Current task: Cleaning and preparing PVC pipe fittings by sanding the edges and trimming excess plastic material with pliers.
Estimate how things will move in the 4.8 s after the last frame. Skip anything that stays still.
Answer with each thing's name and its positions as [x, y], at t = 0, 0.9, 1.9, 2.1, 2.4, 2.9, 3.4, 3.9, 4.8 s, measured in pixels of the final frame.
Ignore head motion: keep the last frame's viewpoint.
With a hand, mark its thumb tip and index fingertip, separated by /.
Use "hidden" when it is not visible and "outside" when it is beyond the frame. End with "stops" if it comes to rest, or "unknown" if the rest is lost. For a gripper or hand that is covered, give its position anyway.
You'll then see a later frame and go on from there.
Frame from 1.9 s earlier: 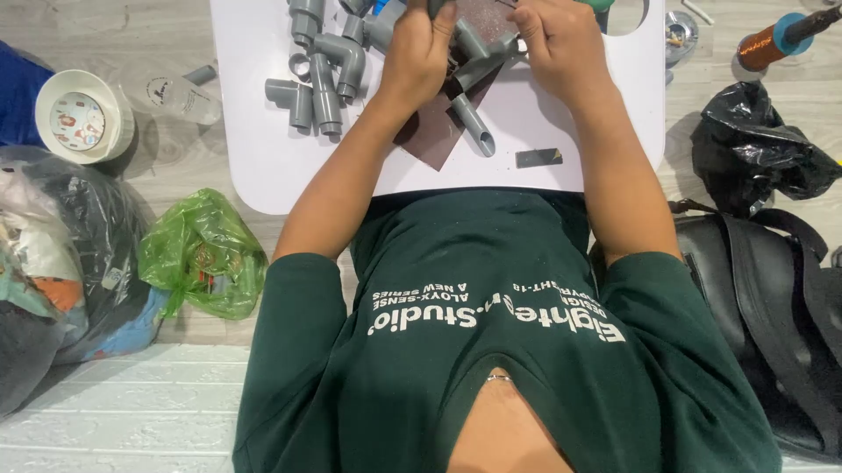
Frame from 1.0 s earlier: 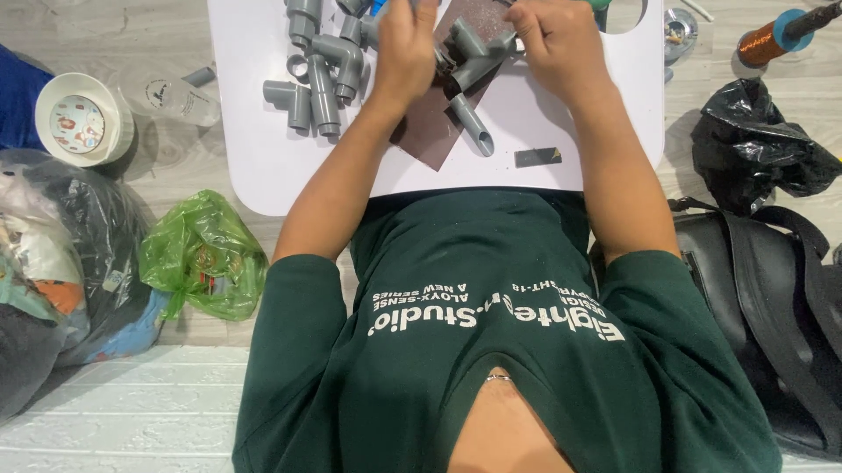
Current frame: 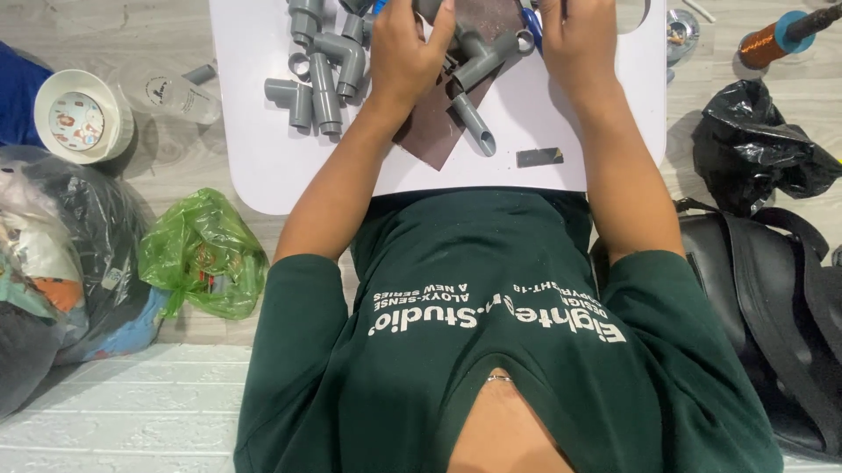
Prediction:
gray PVC pipe fitting: [428, 8] [454, 9] [416, 4] [423, 4] [422, 3] outside outside outside outside
left hand: [448, 4]/[430, 3] [470, 13]/outside outside/[436, 9] outside/[440, 12] outside/[441, 10] [448, 3]/outside [449, 4]/outside outside/[452, 1] outside
right hand: outside/[555, 1] outside [518, 6]/[530, 34] [517, 8]/[517, 30] [510, 14]/[513, 28] [512, 11]/[509, 24] [521, 3]/[513, 15] [523, 0]/[537, 34] [524, 1]/[537, 34]

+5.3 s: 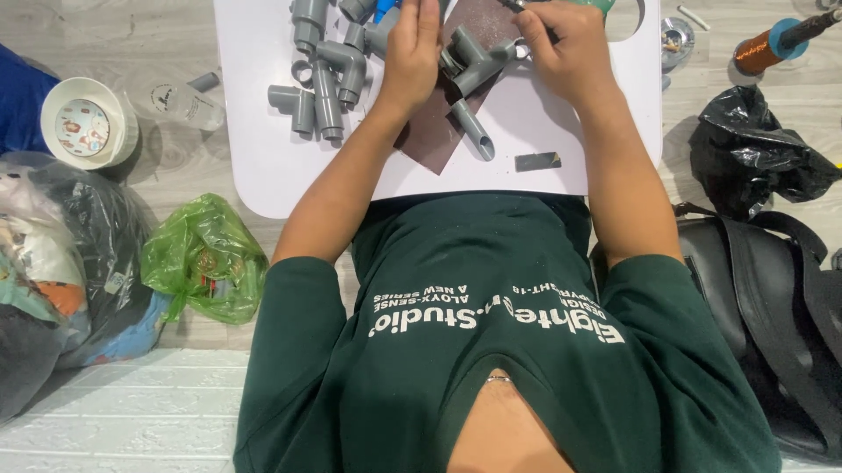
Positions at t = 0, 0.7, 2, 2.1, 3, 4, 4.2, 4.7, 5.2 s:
gray PVC pipe fitting: [441, 5] [438, 8] [455, 11] [456, 11] [454, 11] [455, 15] [455, 16] [431, 14] [482, 28]
thin dark metal file: [513, 5] [517, 6] [513, 6] [508, 8] [507, 10] [496, 20] [499, 18] [521, 23] hidden
left hand: [430, 3]/outside [422, 0]/[435, 16] [433, 3]/outside [450, 15]/[461, 8] [442, 13]/[457, 18] [440, 15]/[445, 39] [441, 13]/[445, 38] [439, 14]/[446, 0] [471, 44]/[498, 23]
right hand: [521, 11]/[524, 38] [523, 10]/[537, 45] [522, 10]/[541, 45] [518, 16]/[514, 36] [518, 17]/[515, 37] [508, 34]/[505, 61] [513, 30]/[520, 61] [511, 19]/[516, 8] [479, 58]/[483, 14]

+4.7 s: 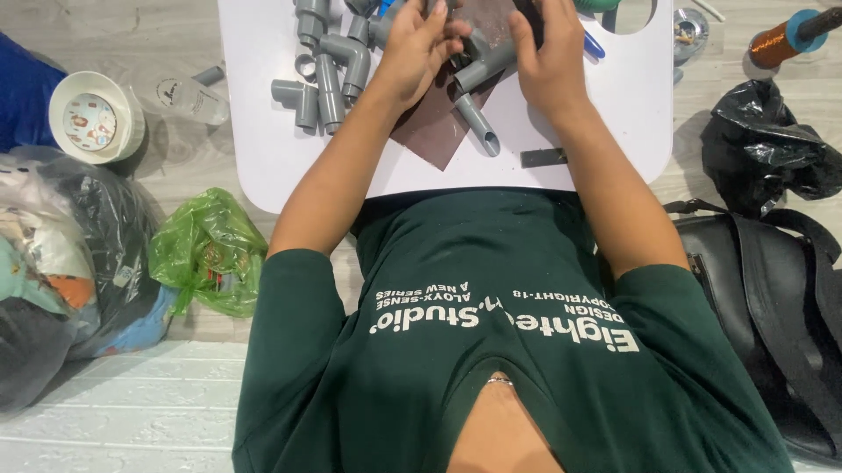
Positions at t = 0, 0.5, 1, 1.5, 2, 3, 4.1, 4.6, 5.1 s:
gray PVC pipe fitting: [435, 7] [487, 21] [480, 14] [484, 14] [495, 21] [472, 30] [464, 76] [456, 28] [460, 32]
thin dark metal file: [528, 16] hidden hidden hidden hidden hidden hidden [424, 115] [424, 115]
blue-handled cutting pliers: [588, 42] [588, 42] [588, 42] [588, 42] [588, 42] [588, 42] [546, 58] [538, 54] [517, 46]
left hand: [444, 6]/outside [475, 38]/[504, 15] [470, 29]/[496, 21] [476, 32]/[501, 23] [487, 38]/[509, 21] [465, 42]/[481, 30] [460, 83]/[466, 68] [454, 41]/[460, 31] [458, 49]/[453, 29]
right hand: [517, 12]/outside [484, 52]/[489, 6] outside [679, 21]/[664, 42] [684, 27]/[668, 54] unknown

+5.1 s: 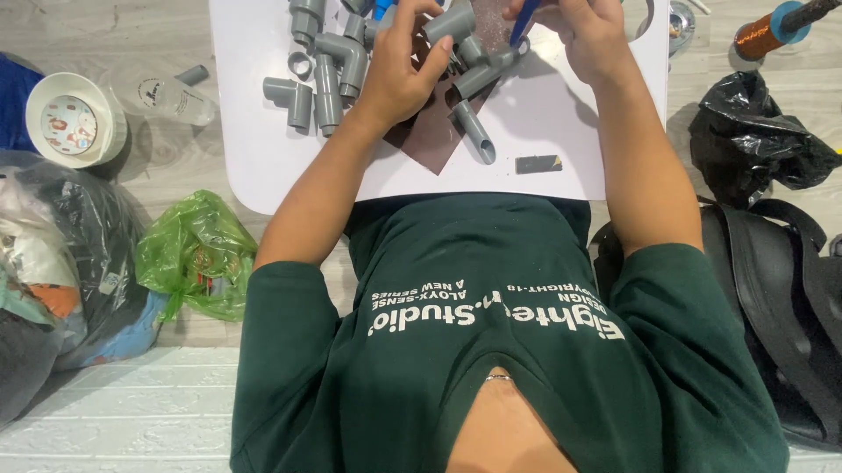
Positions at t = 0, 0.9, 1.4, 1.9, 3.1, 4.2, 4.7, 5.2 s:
blue-handled cutting pliers: [526, 16] [527, 28] [515, 34] [515, 36] [511, 43] hidden hidden [511, 42]
left hand: [449, 41]/[443, 21] [454, 39]/[436, 43] [459, 40]/[442, 45] [460, 42]/[443, 47] [458, 40]/[448, 33] stops
right hand: outside [518, 35]/[515, 12] [509, 45]/[507, 19] [516, 48]/[508, 21] [494, 61]/[510, 45] unknown

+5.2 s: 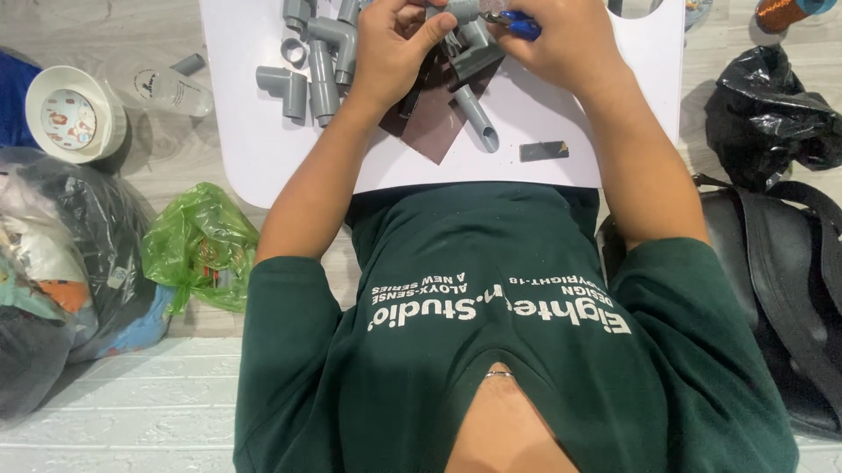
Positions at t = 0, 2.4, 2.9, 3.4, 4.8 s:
left hand: [452, 17]/[444, 11] [438, 6]/[425, 16] [439, 6]/[438, 0] [458, 25]/[444, 1] [449, 14]/[434, 8]

